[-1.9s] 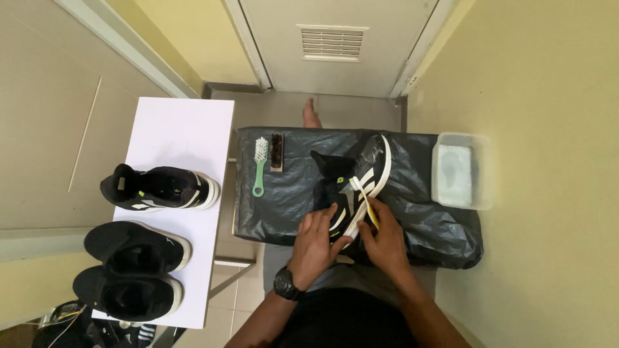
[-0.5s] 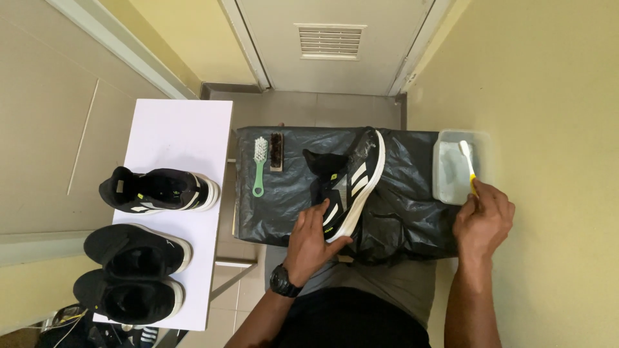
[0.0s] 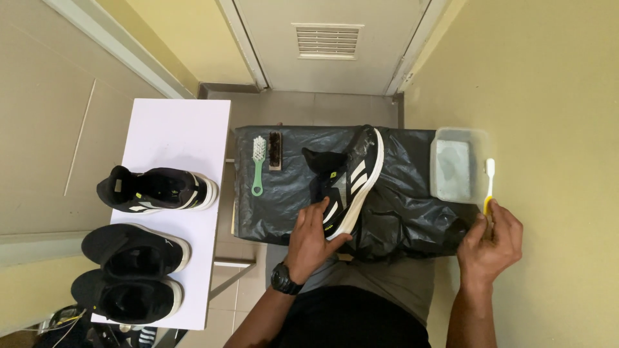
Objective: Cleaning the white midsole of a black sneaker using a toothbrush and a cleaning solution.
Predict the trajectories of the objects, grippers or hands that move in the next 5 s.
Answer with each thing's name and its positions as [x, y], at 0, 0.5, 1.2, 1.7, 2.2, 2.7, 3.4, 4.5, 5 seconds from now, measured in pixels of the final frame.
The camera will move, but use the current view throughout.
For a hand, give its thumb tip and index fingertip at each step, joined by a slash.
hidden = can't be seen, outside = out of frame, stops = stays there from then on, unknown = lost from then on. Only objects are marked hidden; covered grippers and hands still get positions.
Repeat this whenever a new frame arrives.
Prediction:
white and yellow toothbrush: [488, 196] [487, 206] [462, 207] [450, 205] [371, 206] [389, 176] [389, 187] [387, 192] [364, 229]
right hand: [488, 218]/[493, 203] [484, 223]/[492, 212] [460, 222]/[464, 209] [448, 217]/[451, 208] [376, 217]/[372, 211] [396, 190]/[388, 178] [396, 199]/[390, 193] [393, 206]/[386, 196] [373, 243]/[366, 228]

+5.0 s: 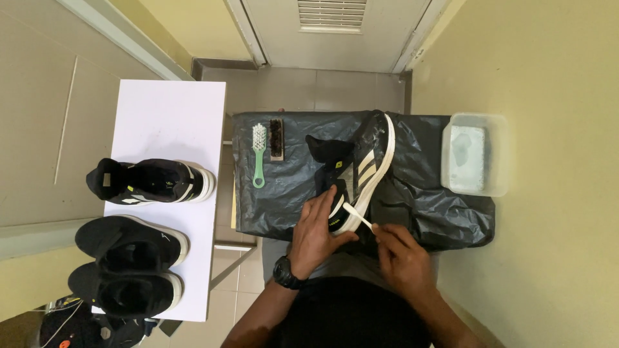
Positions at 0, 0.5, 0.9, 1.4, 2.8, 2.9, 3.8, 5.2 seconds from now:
white and yellow toothbrush: [371, 226] [381, 206] [362, 222] [355, 232] [365, 212] [365, 203] [363, 202] [369, 193]
left hand: [358, 238]/[333, 188] [353, 243]/[328, 188] [346, 247]/[324, 190] [343, 242]/[313, 191] [341, 241]/[324, 189] [342, 240]/[329, 194] [341, 239]/[348, 213] [342, 239]/[351, 210]
right hand: [381, 242]/[374, 226] [389, 216]/[382, 207] [372, 231]/[365, 230] [365, 241]/[356, 233] [375, 221]/[366, 216] [377, 214]/[369, 210] [376, 214]/[367, 209] [376, 206]/[373, 201]

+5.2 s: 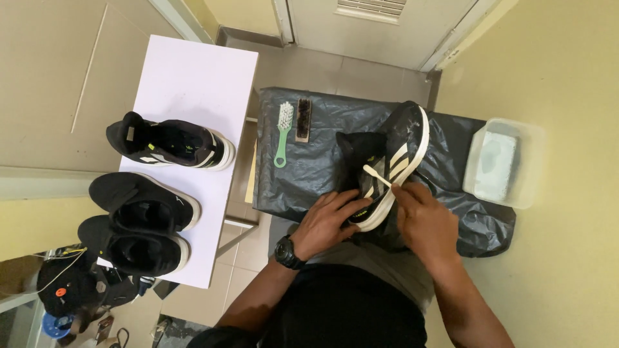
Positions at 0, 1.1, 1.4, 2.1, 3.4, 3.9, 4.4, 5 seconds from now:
white and yellow toothbrush: [392, 186] [419, 179] [399, 208] [420, 183] [414, 181] [388, 220] [413, 190] [383, 221]
left hand: [359, 228]/[373, 200] [359, 228]/[370, 201] [357, 227]/[370, 201] [358, 229]/[368, 201] [358, 228]/[365, 190] [356, 228]/[364, 188] [354, 228]/[363, 188] [361, 230]/[355, 181]
right hand: [398, 199]/[395, 194] [427, 193]/[418, 184] [403, 218]/[401, 209] [416, 186]/[420, 192] [411, 180]/[411, 183] [385, 219]/[385, 225] [408, 190]/[409, 196] [379, 220]/[379, 228]

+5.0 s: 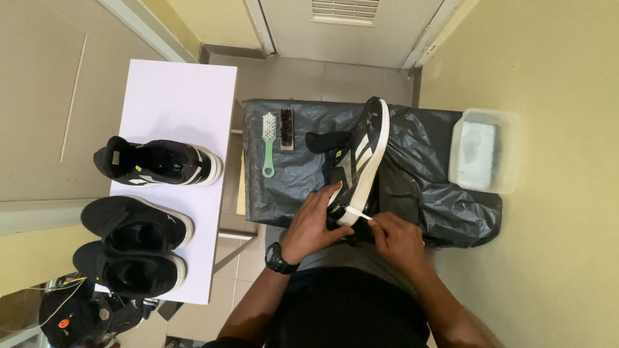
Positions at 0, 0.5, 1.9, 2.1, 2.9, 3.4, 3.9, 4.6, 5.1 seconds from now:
white and yellow toothbrush: [373, 220] [458, 174] [484, 202] [469, 195] [398, 124] [396, 112] [391, 139] [388, 108] [391, 143]
left hand: [352, 232]/[341, 183] [358, 231]/[338, 181] [367, 216]/[362, 180] [364, 216]/[364, 181] [353, 212]/[361, 178] stops
right hand: [370, 220]/[371, 228] [455, 183]/[469, 170] [483, 216]/[485, 202] [469, 208]/[468, 195] [409, 136]/[394, 127] [405, 123]/[388, 115] [412, 162]/[388, 146] [390, 116]/[384, 116] [408, 158]/[390, 148]

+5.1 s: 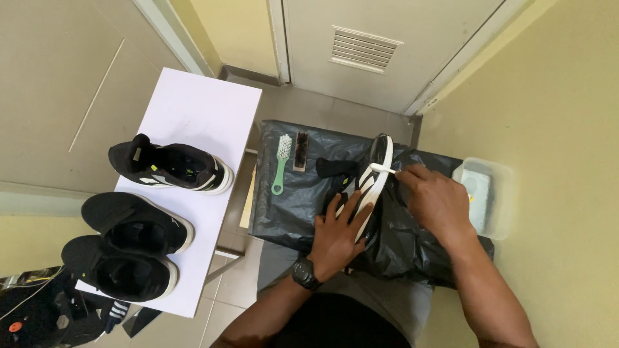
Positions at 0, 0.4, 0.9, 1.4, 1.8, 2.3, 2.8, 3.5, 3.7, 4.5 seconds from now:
white and yellow toothbrush: [401, 174] [412, 145] [407, 175] [389, 209] [407, 175] [410, 150] [400, 195] [373, 238] [385, 218] [376, 249]
left hand: [361, 237]/[371, 203] [358, 236]/[370, 203] [358, 235]/[370, 202] [362, 239]/[371, 205] [363, 239]/[371, 206] [364, 238]/[368, 209] [372, 240]/[365, 211] [365, 248]/[350, 207] [362, 246]/[350, 206] [364, 255]/[350, 206]
right hand: [416, 190]/[400, 179] [422, 163]/[410, 152] [418, 197]/[405, 178] [403, 222]/[387, 215] [417, 185]/[405, 179] [416, 165]/[404, 151] [408, 211]/[399, 196] [388, 250]/[373, 237] [398, 230]/[383, 224] [384, 255]/[373, 250]

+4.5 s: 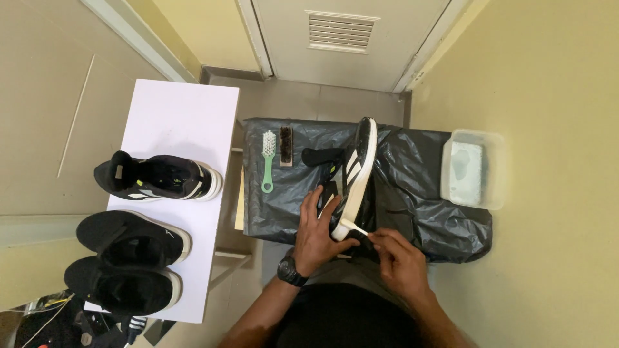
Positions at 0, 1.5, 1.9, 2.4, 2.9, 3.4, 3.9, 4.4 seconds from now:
white and yellow toothbrush: [370, 236] [374, 201] [365, 215] [361, 222] [356, 230] [361, 219] [344, 240] [345, 239]
left hand: [360, 243]/[339, 196] [340, 248]/[331, 197] [326, 232]/[330, 199] [318, 224]/[330, 197] [316, 224]/[332, 198] [309, 222]/[332, 198] [300, 218]/[333, 198] [301, 218]/[333, 197]
right hand: [379, 241]/[367, 238] [383, 209]/[378, 206] [377, 225]/[363, 220] [374, 229]/[361, 230] [370, 235]/[357, 236] [375, 225]/[362, 221] [354, 255]/[341, 240] [354, 252]/[343, 237]

